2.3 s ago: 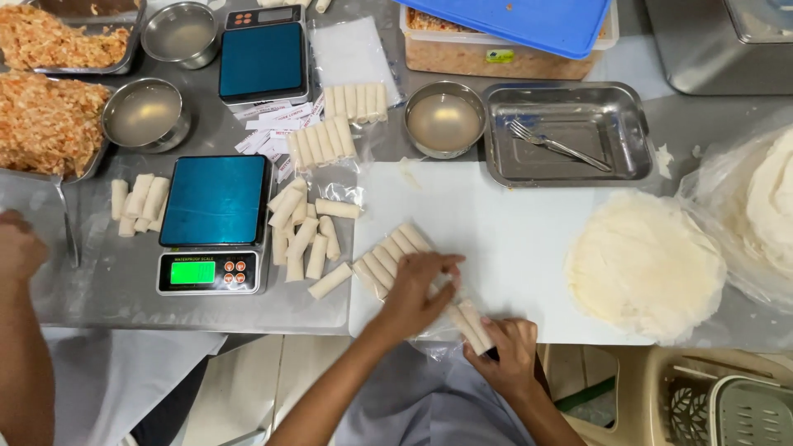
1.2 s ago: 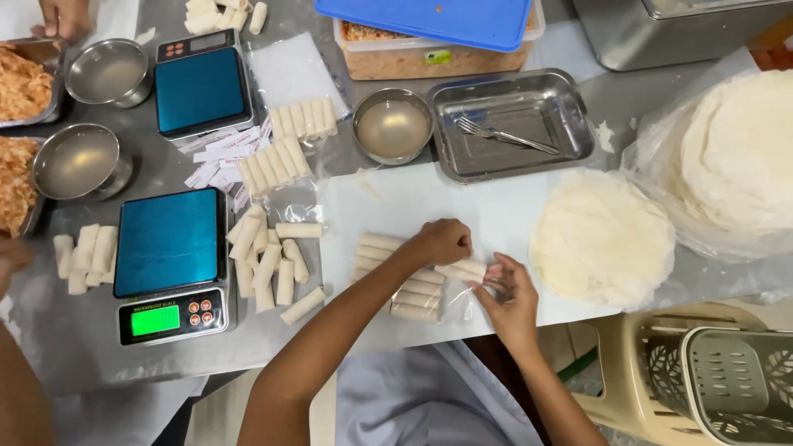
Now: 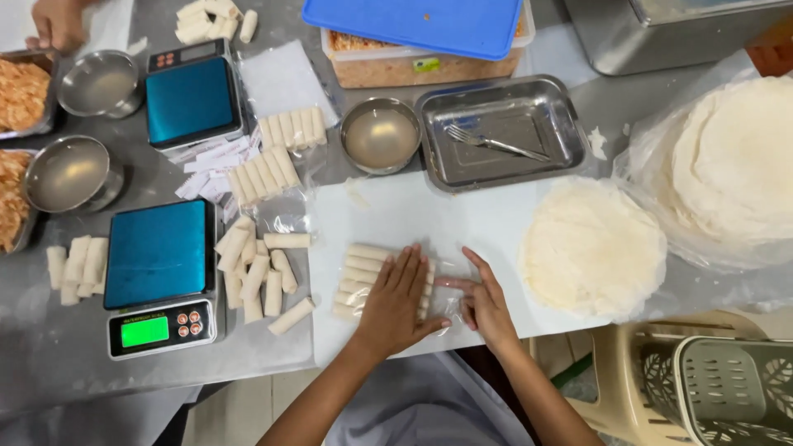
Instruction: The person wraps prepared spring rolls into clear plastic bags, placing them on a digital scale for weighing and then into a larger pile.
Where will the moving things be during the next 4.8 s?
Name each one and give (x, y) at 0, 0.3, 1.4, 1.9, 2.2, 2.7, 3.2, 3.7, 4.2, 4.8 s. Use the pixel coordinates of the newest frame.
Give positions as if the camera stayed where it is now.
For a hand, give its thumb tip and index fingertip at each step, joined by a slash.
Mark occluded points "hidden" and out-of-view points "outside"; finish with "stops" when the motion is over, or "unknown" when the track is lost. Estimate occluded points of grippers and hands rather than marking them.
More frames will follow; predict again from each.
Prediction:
full clear bag of spring rolls: (385, 285) (399, 298) (385, 290) (387, 287) (421, 331) outside outside (792, 374) (778, 371) (778, 371)
left hand: (451, 326)/(426, 266) (377, 278)/(389, 244) (465, 343)/(440, 288) (435, 331)/(442, 336) (472, 394)/(480, 400) (500, 412)/(500, 394) (484, 383)/(486, 367) (489, 375)/(493, 364) (490, 368)/(496, 360) (376, 356)/(379, 349)
right hand: (471, 288)/(464, 252) (475, 278)/(467, 252) (466, 291)/(469, 252) (479, 339)/(474, 318) (478, 342)/(478, 370) outside outside outside (651, 292)/(656, 269) (470, 238)/(466, 227)

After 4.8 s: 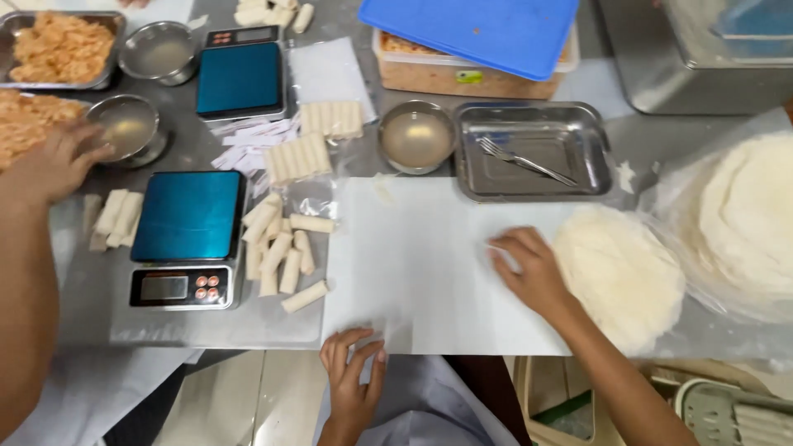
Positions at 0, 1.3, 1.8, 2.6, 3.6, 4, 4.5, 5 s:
half-filled clear bag of spring rolls: (300, 164) (232, 192) (163, 209) (159, 189) stops
pair of spring rolls: hidden hidden hidden (245, 187) (181, 208) stops
handful of spring rolls: hidden hidden hidden hidden hidden hidden (329, 224) (274, 278)
single spring roll: (305, 296) (305, 296) (305, 296) (305, 296) (305, 296) (311, 289) (294, 296) (273, 285)
left hand: (383, 353)/(386, 347) (297, 365)/(299, 356) (296, 379)/(298, 370) (306, 367)/(309, 358) (309, 322)/(297, 303) (312, 298)/(310, 283) (275, 279)/(287, 267) (275, 262)/(266, 256)
right hand: (492, 251)/(490, 240) (203, 134)/(207, 127) (202, 224)/(197, 223) (238, 210)/(247, 192) (272, 262)/(263, 250) (289, 251)/(281, 240) (337, 236)/(331, 223) (289, 299)/(277, 269)

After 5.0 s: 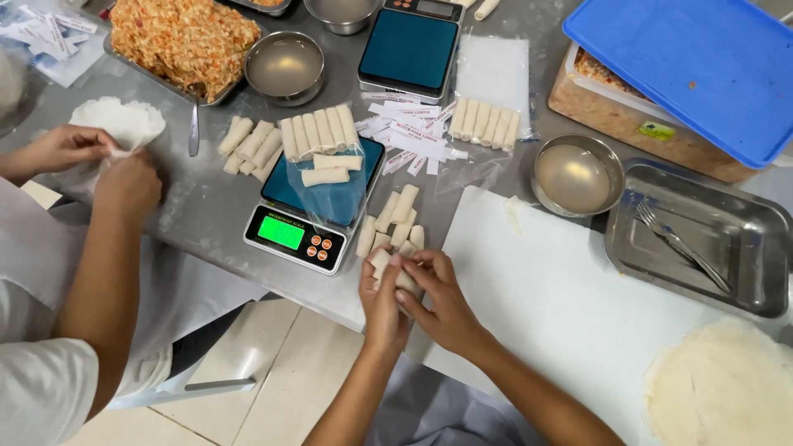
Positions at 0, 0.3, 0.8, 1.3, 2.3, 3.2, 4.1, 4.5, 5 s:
handful of spring rolls: (396, 269) (320, 153) (325, 145) (325, 145) (325, 145) (325, 145) (325, 145) (325, 145) (310, 159)
single spring roll: hidden hidden hidden hidden (359, 269) (334, 192) hidden hidden hidden
left hand: (400, 252)/(387, 240) (341, 156)/(326, 134) (355, 150)/(335, 106) (408, 272)/(402, 249) (344, 254)/(371, 263) (342, 201)/(328, 186) (232, 310)/(210, 303) (232, 352)/(214, 350) (236, 349)/(224, 342)
right hand: (399, 293)/(397, 259) (433, 293)/(435, 262) (425, 241)/(411, 224) (418, 216)/(411, 210) (419, 191)/(416, 185) (414, 211)/(401, 193) (423, 203)/(414, 191) (385, 197)/(382, 165) (317, 190)/(285, 147)

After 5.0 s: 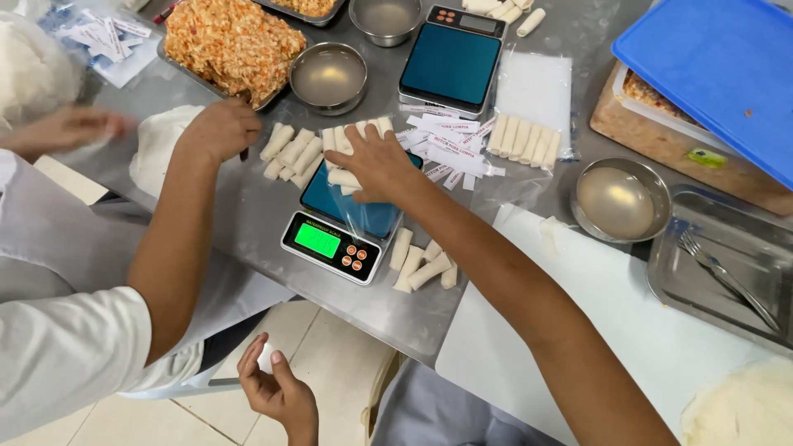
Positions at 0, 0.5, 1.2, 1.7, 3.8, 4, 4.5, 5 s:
full clear bag of spring rolls: hidden hidden hidden hidden hidden (659, 286) (351, 172) (351, 175)
half-filled clear bag of spring rolls: (357, 149) (357, 149) (356, 157) (441, 265) (502, 303) stops
handful of spring rolls: (351, 167) (363, 164) (543, 316) (596, 368) (621, 369) stops
left hand: (271, 354)/(261, 346) (377, 259)/(377, 248) (391, 225)/(392, 220) (465, 204)/(476, 195) outside/(601, 421) outside/(539, 417) (435, 409)/(413, 369) (426, 391)/(407, 354)
right hand: (355, 198)/(327, 154) (371, 190)/(347, 145) (524, 334)/(538, 282) (564, 381)/(610, 349) outside (706, 292)/(696, 308) (407, 161)/(419, 182) (437, 160)/(463, 191)

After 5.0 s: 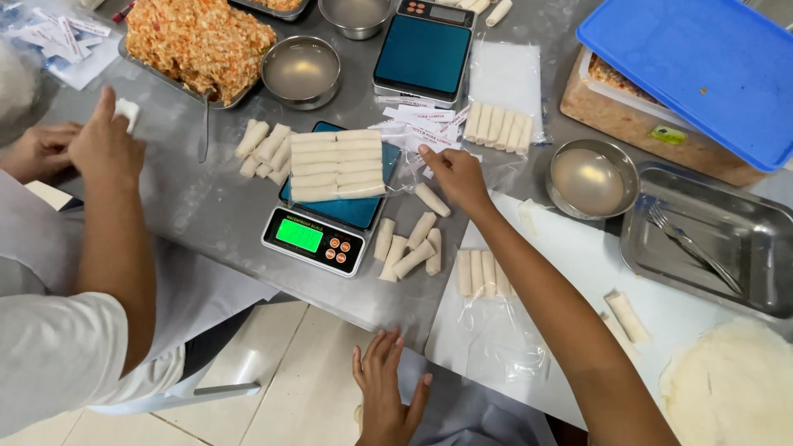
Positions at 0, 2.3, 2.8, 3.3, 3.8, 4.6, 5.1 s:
full clear bag of spring rolls: (337, 166) outside outside outside outside stops
handful of spring rolls: (623, 322) (623, 322) (623, 322) (623, 322) (623, 322) (602, 342) (605, 334)
left hand: (426, 375)/(405, 340) (516, 356)/(507, 326) (528, 373)/(522, 347) (543, 378)/(523, 338) (536, 378)/(528, 350) (553, 377)/(557, 354) (574, 379)/(577, 352)
right hand: (421, 147)/(449, 176) outside outside outside outside (591, 386)/(597, 367) (630, 330)/(640, 309)

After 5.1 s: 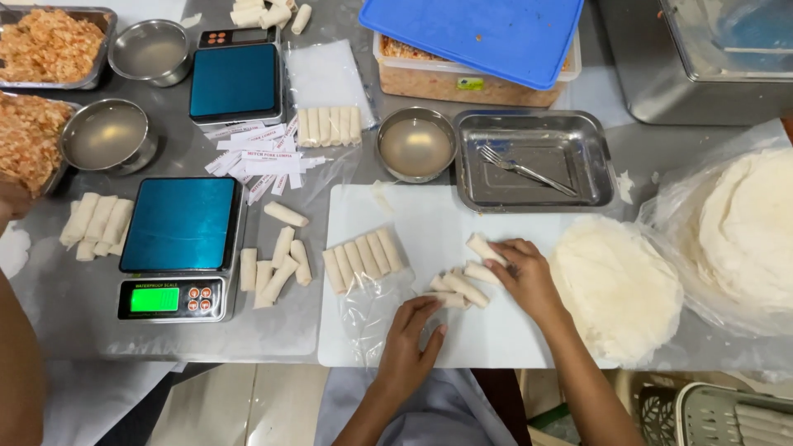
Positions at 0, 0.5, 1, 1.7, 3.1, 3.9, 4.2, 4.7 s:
handful of spring rolls: (468, 275) (447, 295) (460, 300) (446, 309) (433, 319) (403, 339) (424, 327) (425, 324)
left hand: (441, 327)/(440, 302) (431, 317)/(436, 308) (442, 311)/(439, 300) (440, 322)/(443, 304) (430, 293)/(440, 281) (407, 316)/(401, 300) (430, 306)/(424, 284) (431, 304)/(428, 284)
right hand: (490, 264)/(493, 242) (462, 308)/(456, 289) (493, 299)/(490, 282) (459, 323)/(454, 295) (451, 327)/(448, 297) (453, 308)/(451, 288) (453, 321)/(445, 301) (452, 321)/(444, 292)

